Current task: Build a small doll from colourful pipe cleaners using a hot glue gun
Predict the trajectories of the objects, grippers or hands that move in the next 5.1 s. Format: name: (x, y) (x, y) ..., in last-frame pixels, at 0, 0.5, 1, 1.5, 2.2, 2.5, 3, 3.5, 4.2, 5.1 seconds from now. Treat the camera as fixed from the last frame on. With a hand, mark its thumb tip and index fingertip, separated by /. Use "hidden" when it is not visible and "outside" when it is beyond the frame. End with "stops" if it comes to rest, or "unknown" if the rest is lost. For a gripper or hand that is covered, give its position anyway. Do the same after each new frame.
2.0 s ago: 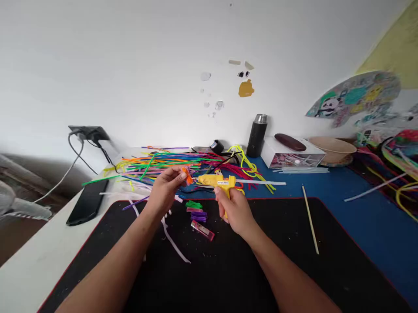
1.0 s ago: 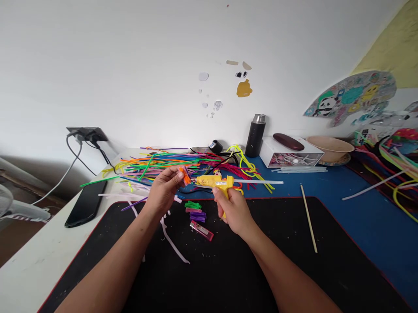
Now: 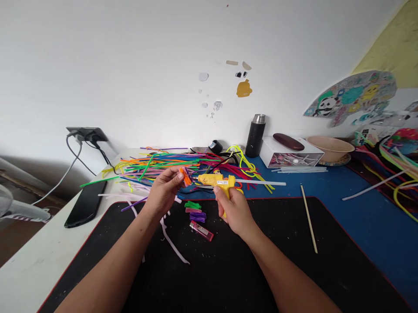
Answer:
yellow hot glue gun: (219, 182) (218, 182) (219, 183) (219, 182) (218, 183) (218, 183) (217, 185) (223, 178) (234, 214) (238, 224)
orange and pink pipe cleaner doll body: (185, 177) (184, 176) (186, 178) (187, 179) (185, 177) (184, 176) (183, 175) (167, 167) (174, 171) (178, 174)
left hand: (185, 174)/(184, 170) (184, 174)/(182, 170) (185, 174)/(184, 171) (187, 175)/(186, 171) (183, 173)/(182, 170) (182, 173)/(182, 170) (182, 172)/(182, 171) (165, 164)/(165, 163) (174, 168)/(175, 167) (178, 171)/(180, 169)
right hand: (214, 184)/(220, 206) (213, 186)/(218, 206) (213, 186)/(219, 207) (213, 185)/(219, 208) (212, 187)/(218, 206) (212, 186)/(217, 204) (209, 187)/(214, 204) (221, 180)/(216, 192) (231, 206)/(229, 230) (199, 203)/(199, 203)

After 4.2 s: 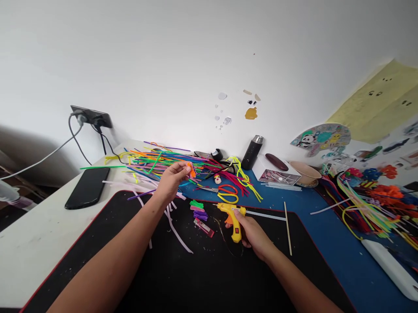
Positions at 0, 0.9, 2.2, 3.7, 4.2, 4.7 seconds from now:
yellow hot glue gun: (233, 213) (239, 221) stops
orange and pink pipe cleaner doll body: (191, 170) (194, 173) (199, 176) (206, 184) stops
short folded green pipe cleaner piece: (196, 204) (196, 205) (207, 181) stops
left hand: (193, 167)/(190, 166) (196, 170)/(194, 168) (202, 174)/(199, 173) (211, 184)/(205, 181) stops
right hand: (232, 206)/(226, 227) (203, 201)/(203, 202) (210, 180)/(210, 185) stops

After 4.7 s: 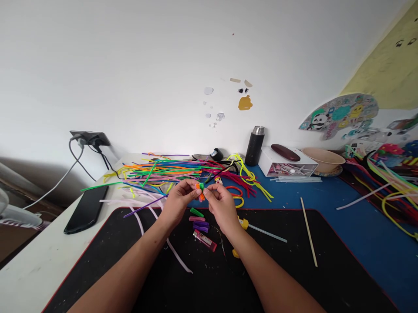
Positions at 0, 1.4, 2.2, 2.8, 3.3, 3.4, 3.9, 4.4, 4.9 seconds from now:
right hand: (203, 188)/(207, 192) (204, 192)/(203, 187) (206, 191)/(206, 193) (203, 192)/(203, 189) (203, 193)/(202, 185) (203, 193)/(202, 185) (202, 195)/(206, 179) (203, 193)/(202, 188) (203, 194)/(202, 189)

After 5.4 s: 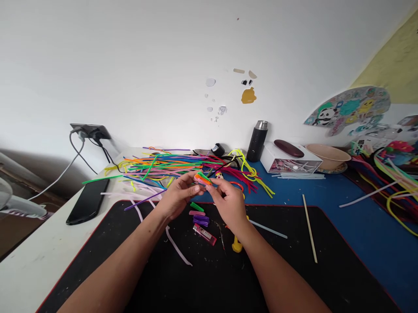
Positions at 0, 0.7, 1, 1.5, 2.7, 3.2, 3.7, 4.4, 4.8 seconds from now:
orange and pink pipe cleaner doll body: (202, 181) (197, 182) (193, 178) (195, 181) (199, 188) (201, 189) (198, 185) (199, 188) (199, 189)
short folded green pipe cleaner piece: (204, 177) (198, 177) (194, 175) (196, 177) (202, 185) (205, 186) hidden hidden hidden
left hand: (201, 186)/(201, 175) (197, 180)/(195, 180) (190, 174)/(189, 176) (193, 178)/(193, 179) (197, 186)/(199, 183) (203, 190)/(202, 187) (203, 192)/(198, 183) (201, 188)/(202, 183) (201, 189)/(200, 185)
right hand: (209, 185)/(207, 181) (203, 189)/(201, 183) (205, 188)/(201, 186) (207, 186)/(210, 196) (205, 186)/(207, 192) (206, 186)/(204, 192) (200, 190)/(201, 186) (198, 194)/(200, 194) (195, 196)/(201, 196)

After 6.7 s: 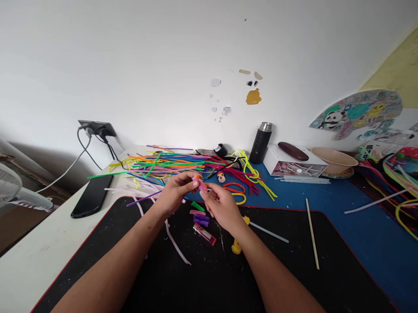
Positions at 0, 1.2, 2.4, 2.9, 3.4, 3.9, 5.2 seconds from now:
yellow hot glue gun: (239, 237) (239, 237) (239, 237) (232, 222) (236, 221) (235, 218) (228, 181)
orange and pink pipe cleaner doll body: (200, 183) (197, 182) (189, 176) (191, 179) (192, 181) (192, 180) (188, 176)
left hand: (201, 182)/(200, 178) (195, 179)/(197, 173) (191, 173)/(191, 176) (192, 177)/(196, 173) (193, 179)/(196, 176) (192, 178)/(196, 175) (188, 175)/(190, 173)
right hand: (200, 189)/(197, 187) (204, 186)/(202, 187) (199, 190)/(203, 198) (221, 206)/(229, 214) (234, 226)/(245, 245) (229, 230)/(242, 238) (227, 185)/(221, 190)

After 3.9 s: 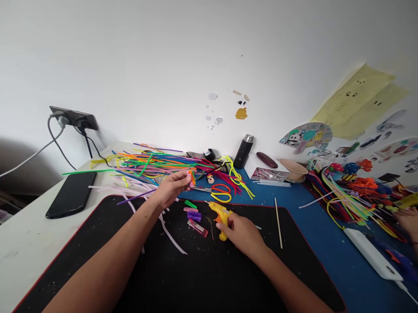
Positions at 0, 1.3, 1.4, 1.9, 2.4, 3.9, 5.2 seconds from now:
yellow hot glue gun: (223, 214) (221, 181) (219, 175) (220, 182) (217, 184) (214, 178) (213, 179)
right hand: (219, 223)/(230, 229) (223, 184)/(216, 188) (220, 179)/(212, 181) (222, 181)/(213, 191) (217, 184)/(207, 194) (212, 179)/(210, 195) (210, 180)/(212, 197)

